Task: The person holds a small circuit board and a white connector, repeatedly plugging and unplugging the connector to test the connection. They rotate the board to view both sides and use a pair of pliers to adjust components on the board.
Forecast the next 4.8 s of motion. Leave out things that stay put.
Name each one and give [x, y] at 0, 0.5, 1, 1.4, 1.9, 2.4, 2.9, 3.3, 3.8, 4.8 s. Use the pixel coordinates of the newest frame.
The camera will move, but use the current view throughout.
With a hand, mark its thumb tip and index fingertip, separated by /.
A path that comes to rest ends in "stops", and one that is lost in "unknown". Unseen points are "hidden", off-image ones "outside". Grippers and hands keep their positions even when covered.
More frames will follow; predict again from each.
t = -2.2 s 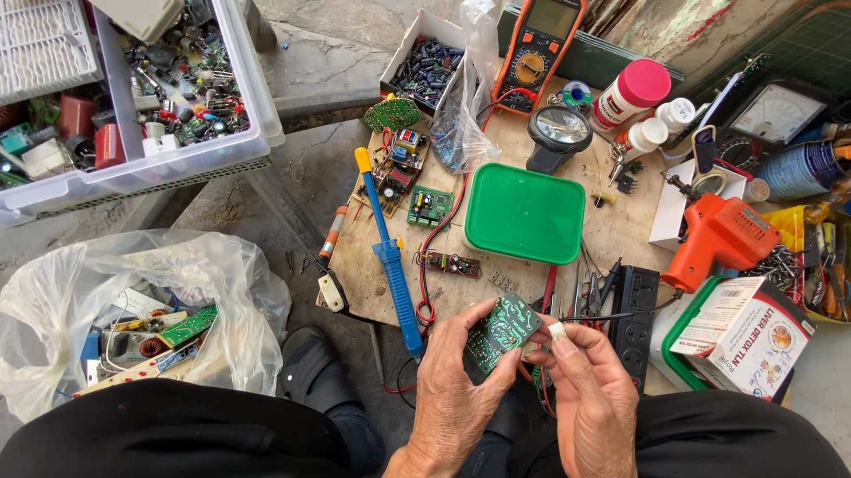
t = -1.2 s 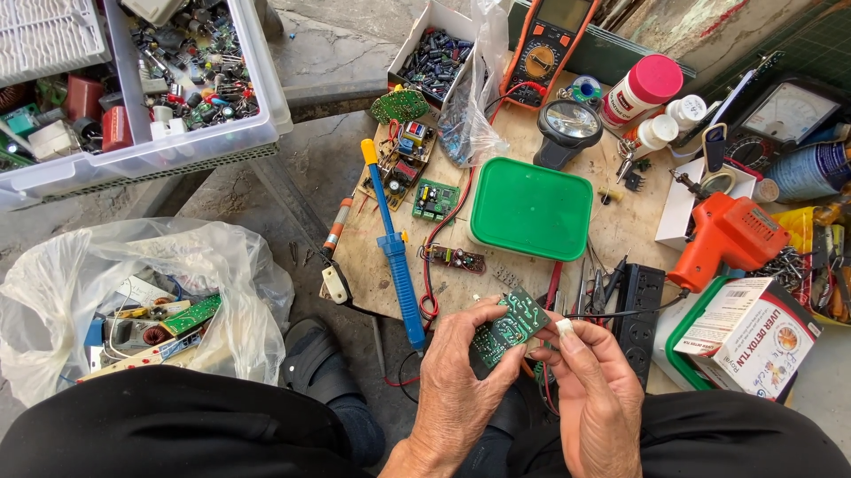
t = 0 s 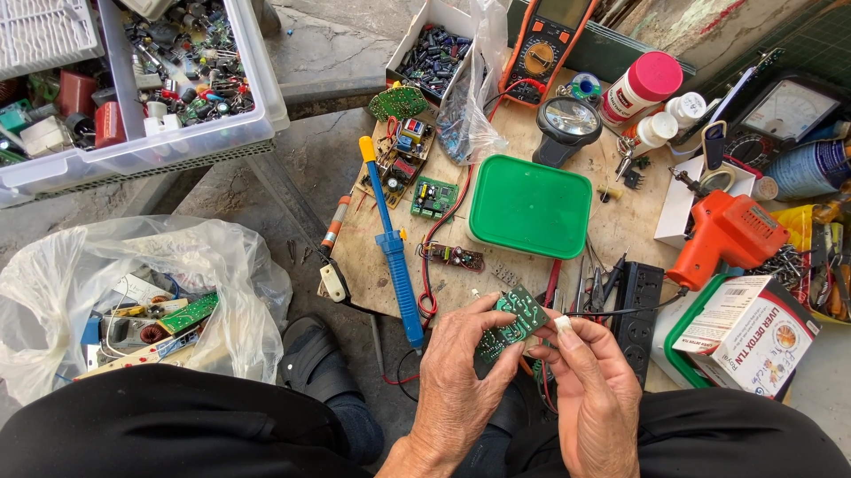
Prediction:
left hand: [518, 344]/[509, 317] [519, 344]/[510, 312] [518, 345]/[518, 304] [515, 340]/[518, 299] [485, 320]/[509, 304] [480, 322]/[513, 308] [476, 326]/[509, 309] [476, 326]/[508, 314] [478, 327]/[509, 314] [501, 329]/[508, 298]
right hand: [566, 333]/[559, 325] [568, 335]/[562, 325] [568, 338]/[561, 326] [571, 338]/[564, 328] [570, 340]/[567, 331] [568, 343]/[563, 334] [563, 346]/[553, 339] [562, 346]/[551, 339] [560, 342]/[552, 335] [553, 336]/[542, 332]

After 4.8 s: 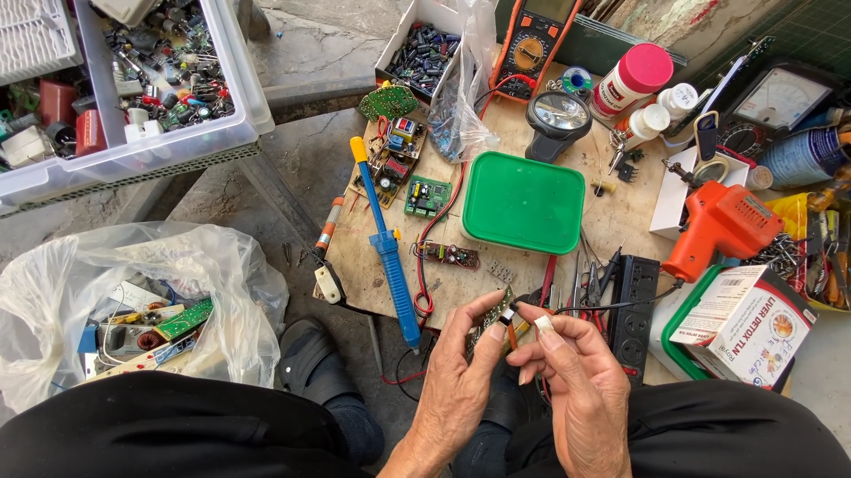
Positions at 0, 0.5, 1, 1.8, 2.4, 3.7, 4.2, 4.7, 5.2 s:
left hand: [495, 328]/[502, 296] [505, 338]/[491, 288] [504, 341]/[483, 285] [505, 344]/[483, 285] [510, 342]/[489, 296] stops

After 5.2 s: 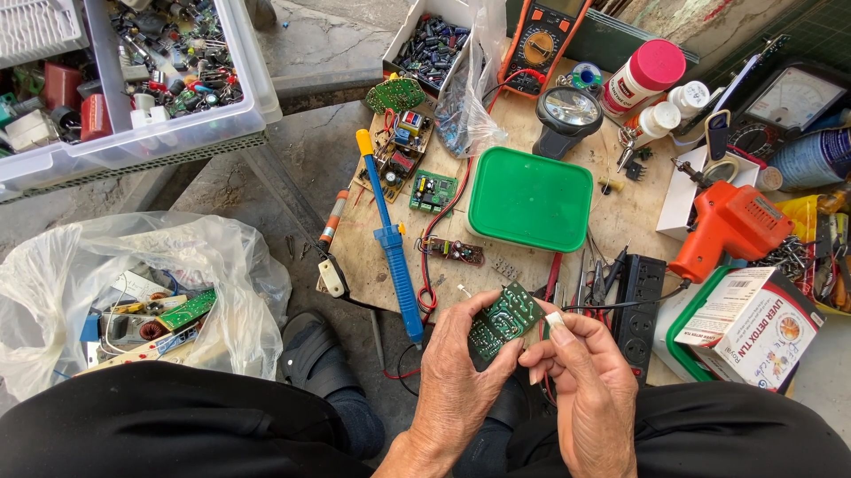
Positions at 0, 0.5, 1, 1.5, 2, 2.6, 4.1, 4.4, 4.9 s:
small green and brown circuit board: [504, 324] [505, 326] [505, 319] [484, 322] stops
left hand: [514, 342]/[496, 296] [516, 340]/[502, 297] [504, 329]/[507, 300] [465, 313]/[499, 314] [466, 315]/[504, 317] [468, 317]/[506, 319] [468, 314]/[507, 318] stops

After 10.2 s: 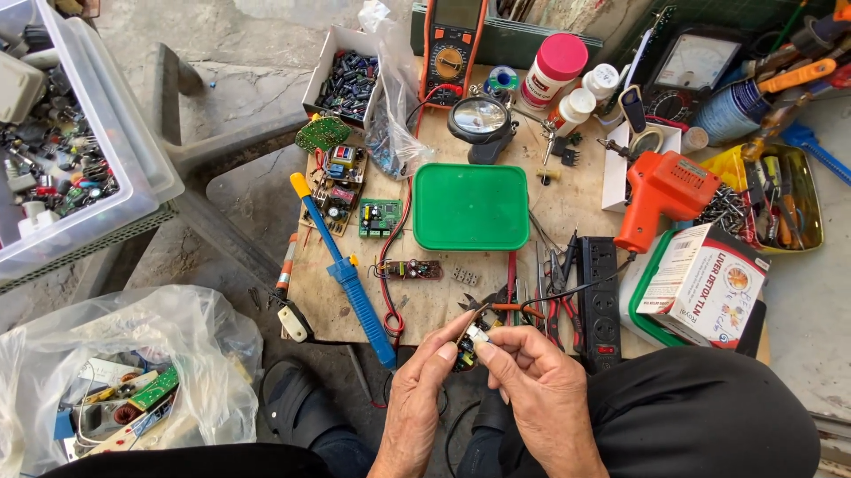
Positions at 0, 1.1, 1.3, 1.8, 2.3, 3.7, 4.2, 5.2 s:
small green and brown circuit board: [472, 340] [475, 336] [473, 336] [470, 340] [467, 346] [460, 351] [459, 358] [457, 369]
small white connector: [477, 335] [479, 340] [480, 340] [479, 341] [480, 345] [475, 349] [478, 352] [471, 352]
left hand: [452, 347]/[474, 315] [449, 346]/[472, 316] [447, 344]/[469, 314] [465, 352]/[475, 318] [469, 359]/[475, 323] [470, 362]/[472, 308] [473, 362]/[477, 316] [465, 362]/[473, 325]
right hand: [482, 349]/[484, 343] [485, 355]/[486, 349] [486, 354]/[488, 346] [483, 355]/[485, 349] [485, 359]/[486, 355] [492, 353]/[484, 351] [505, 354]/[500, 346] [489, 368]/[489, 348]

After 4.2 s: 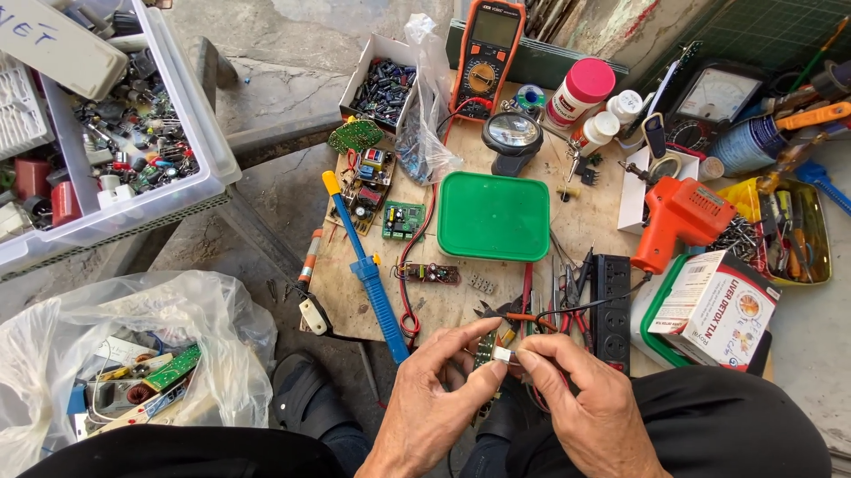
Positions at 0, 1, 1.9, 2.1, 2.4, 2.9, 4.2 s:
small green and brown circuit board: [484, 358] [480, 370] [474, 398] [475, 398] [478, 399] [471, 374] [486, 365]
small white connector: [501, 355] [494, 354] [490, 357] [490, 359] [491, 357] [480, 371] hidden
left hand: [499, 364]/[503, 320] [490, 364]/[496, 329] [485, 358]/[502, 345] [485, 355]/[503, 353] [487, 357]/[499, 342] [498, 376]/[491, 339] [467, 332]/[470, 325]
right hand: [527, 359]/[521, 351] [512, 371]/[513, 352] [511, 371]/[510, 359] [510, 371]/[506, 358] [520, 363]/[508, 356] [516, 372]/[520, 380] [613, 320]/[603, 336]

